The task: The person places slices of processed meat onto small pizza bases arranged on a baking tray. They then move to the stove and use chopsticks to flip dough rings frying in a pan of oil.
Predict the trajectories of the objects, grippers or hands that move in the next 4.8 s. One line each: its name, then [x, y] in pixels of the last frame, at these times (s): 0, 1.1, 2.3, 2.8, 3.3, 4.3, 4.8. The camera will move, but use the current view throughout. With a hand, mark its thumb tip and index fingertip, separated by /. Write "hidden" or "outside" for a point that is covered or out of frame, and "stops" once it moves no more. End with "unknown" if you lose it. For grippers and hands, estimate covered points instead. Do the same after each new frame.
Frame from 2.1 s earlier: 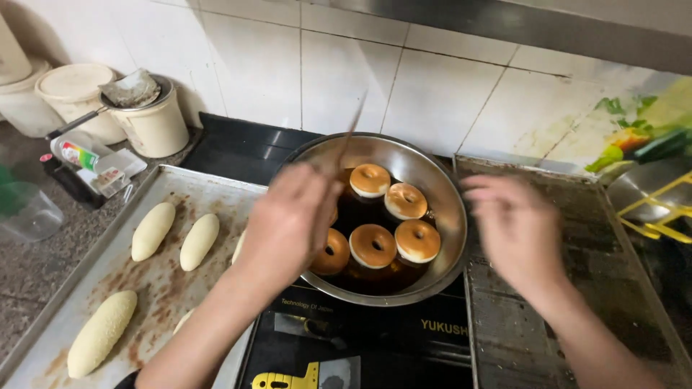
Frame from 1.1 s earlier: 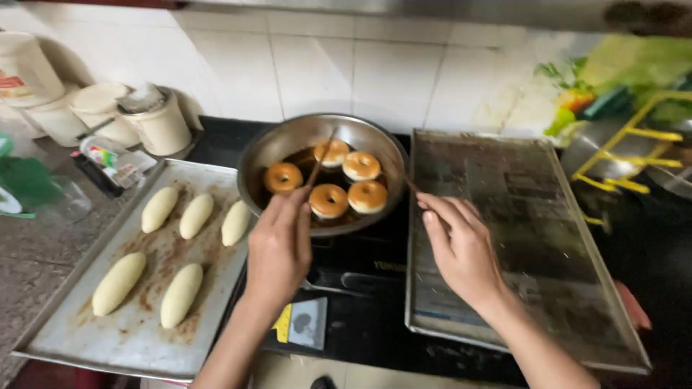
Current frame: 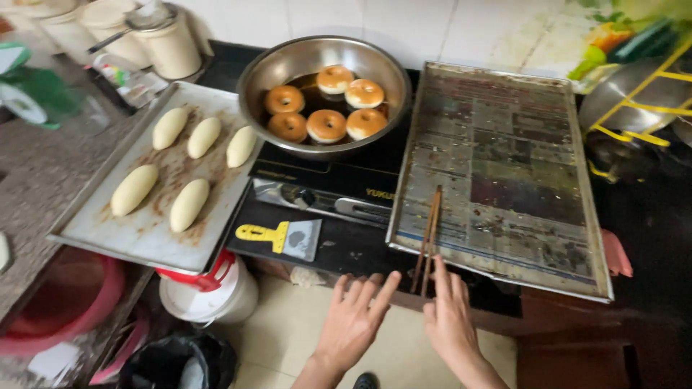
left hand: [381, 303]/[393, 274] outside outside outside unknown

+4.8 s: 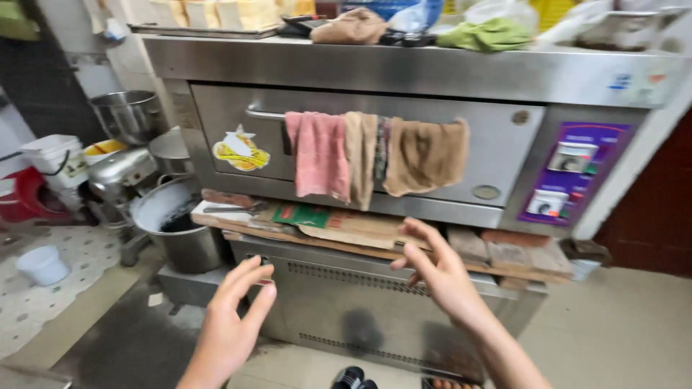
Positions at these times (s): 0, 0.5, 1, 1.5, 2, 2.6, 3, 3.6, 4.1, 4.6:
steel oven door with bar handle: [362, 149] [348, 136] [323, 128] [316, 140] [322, 124] [349, 122] [402, 133] hidden hidden hidden
left hand: [269, 290]/[272, 270] [274, 121]/[277, 129] [269, 126]/[274, 128] [260, 154]/[264, 157] [269, 120]/[273, 119] [268, 123]/[272, 123] [363, 193]/[344, 176] outside unknown
right hand: [408, 247]/[404, 224] [386, 136]/[405, 120] [385, 156]/[406, 136] [391, 200]/[416, 173] [381, 144]/[404, 128] [376, 138]/[402, 125] [414, 223]/[439, 186] unknown

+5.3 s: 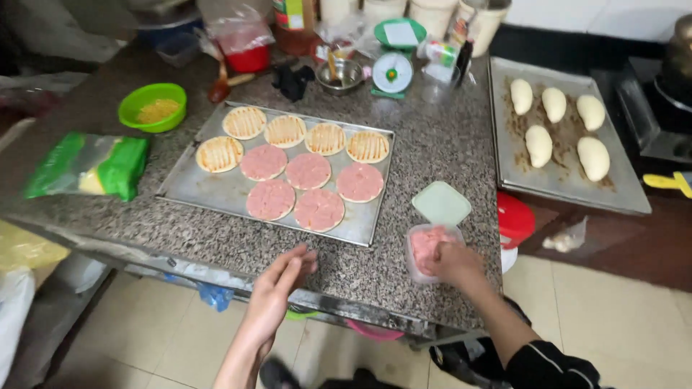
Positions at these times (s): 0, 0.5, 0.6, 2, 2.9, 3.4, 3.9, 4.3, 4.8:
handful of pink sausage slices: hidden [436, 253] [435, 253] [347, 223] [392, 294] [345, 234] [270, 188] [218, 156] [241, 159]
left hand: [296, 263]/[305, 249] [291, 202]/[307, 200] [287, 199]/[304, 199] [265, 171]/[275, 171] [384, 243]/[379, 253] [339, 222]/[340, 219] [223, 160]/[233, 163] [202, 139]/[203, 144] [233, 145]/[232, 149]
right hand: [424, 262]/[437, 270] [430, 252]/[443, 246] [427, 249]/[444, 246] [353, 217]/[350, 213] [402, 283]/[393, 279] [352, 221]/[345, 229] [236, 174]/[232, 185] [215, 146]/[214, 156] [241, 154]/[238, 160]

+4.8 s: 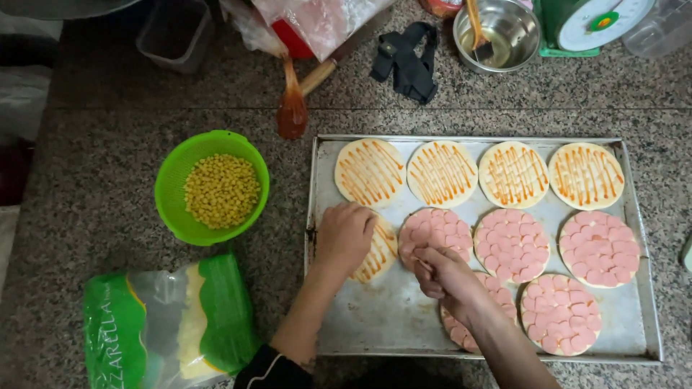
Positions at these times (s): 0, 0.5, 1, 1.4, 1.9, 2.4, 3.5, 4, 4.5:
handful of pink sausage slices: [423, 263] [412, 252] [403, 252] [403, 250] [395, 252] [398, 259] [401, 256] stops
pink sausage slice: hidden hidden hidden hidden hidden [387, 249] hidden hidden [363, 226]
left hand: [376, 221]/[370, 222] [367, 213]/[353, 218] [393, 237]/[387, 238] [401, 257]/[400, 249] [391, 247]/[386, 247] [385, 244]/[383, 247] [366, 221]/[355, 230] [363, 221]/[352, 228] [404, 257]/[397, 255]
right hand: [415, 249]/[418, 265] [411, 237]/[402, 240] [407, 233]/[403, 240] [403, 239]/[398, 239] [398, 244]/[389, 239] [398, 242]/[391, 251] [403, 245]/[395, 244] [407, 241]/[396, 241] [402, 238]/[400, 243]

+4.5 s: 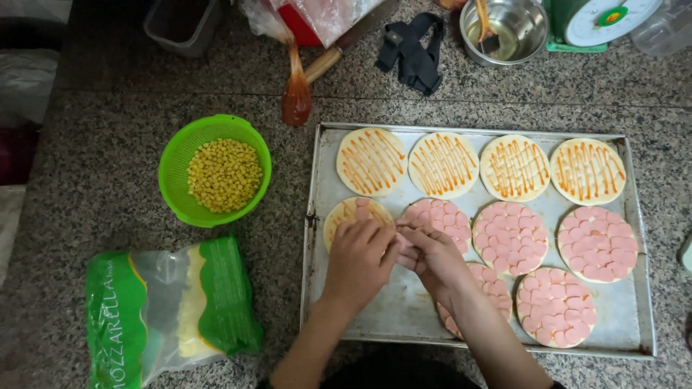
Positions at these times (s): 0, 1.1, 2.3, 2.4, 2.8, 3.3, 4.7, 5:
handful of pink sausage slices: [403, 245] [403, 247] [392, 252] [392, 252] [393, 252] [404, 265] [394, 264] [397, 263]
left hand: [401, 243]/[395, 241] [371, 232]/[364, 234] [381, 246]/[382, 254] [381, 246]/[380, 254] [376, 255]/[372, 253] [365, 246]/[360, 250] [389, 257]/[387, 255] [391, 258]/[386, 250]
right hand: [400, 225]/[398, 230] [402, 238]/[400, 234] [393, 246]/[383, 245] [387, 251]/[381, 243] [378, 258]/[375, 251] [404, 247]/[392, 255] [397, 250]/[384, 253] [395, 248]/[387, 254]

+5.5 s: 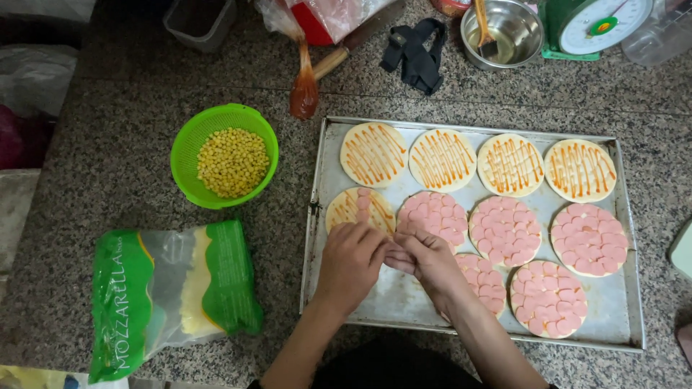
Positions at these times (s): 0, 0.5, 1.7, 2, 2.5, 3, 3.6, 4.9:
handful of pink sausage slices: [396, 251] [396, 249] [410, 244] [412, 242] [400, 242] [405, 226] [401, 228] [384, 230]
pink sausage slice: hidden hidden hidden hidden [395, 236] [371, 214] [349, 193] [347, 190]
left hand: [388, 243]/[386, 242] [391, 247]/[388, 246] [361, 245]/[353, 250] [369, 243]/[363, 252] [396, 249]/[392, 244] [349, 198]/[351, 198] [350, 191]/[341, 200] [378, 225]/[375, 225]
right hand: [394, 236]/[390, 239] [391, 237]/[392, 242] [414, 228]/[406, 238] [417, 225]/[403, 235] [405, 225]/[398, 236] [408, 216]/[394, 224] [406, 216]/[400, 220] [382, 217]/[385, 227]

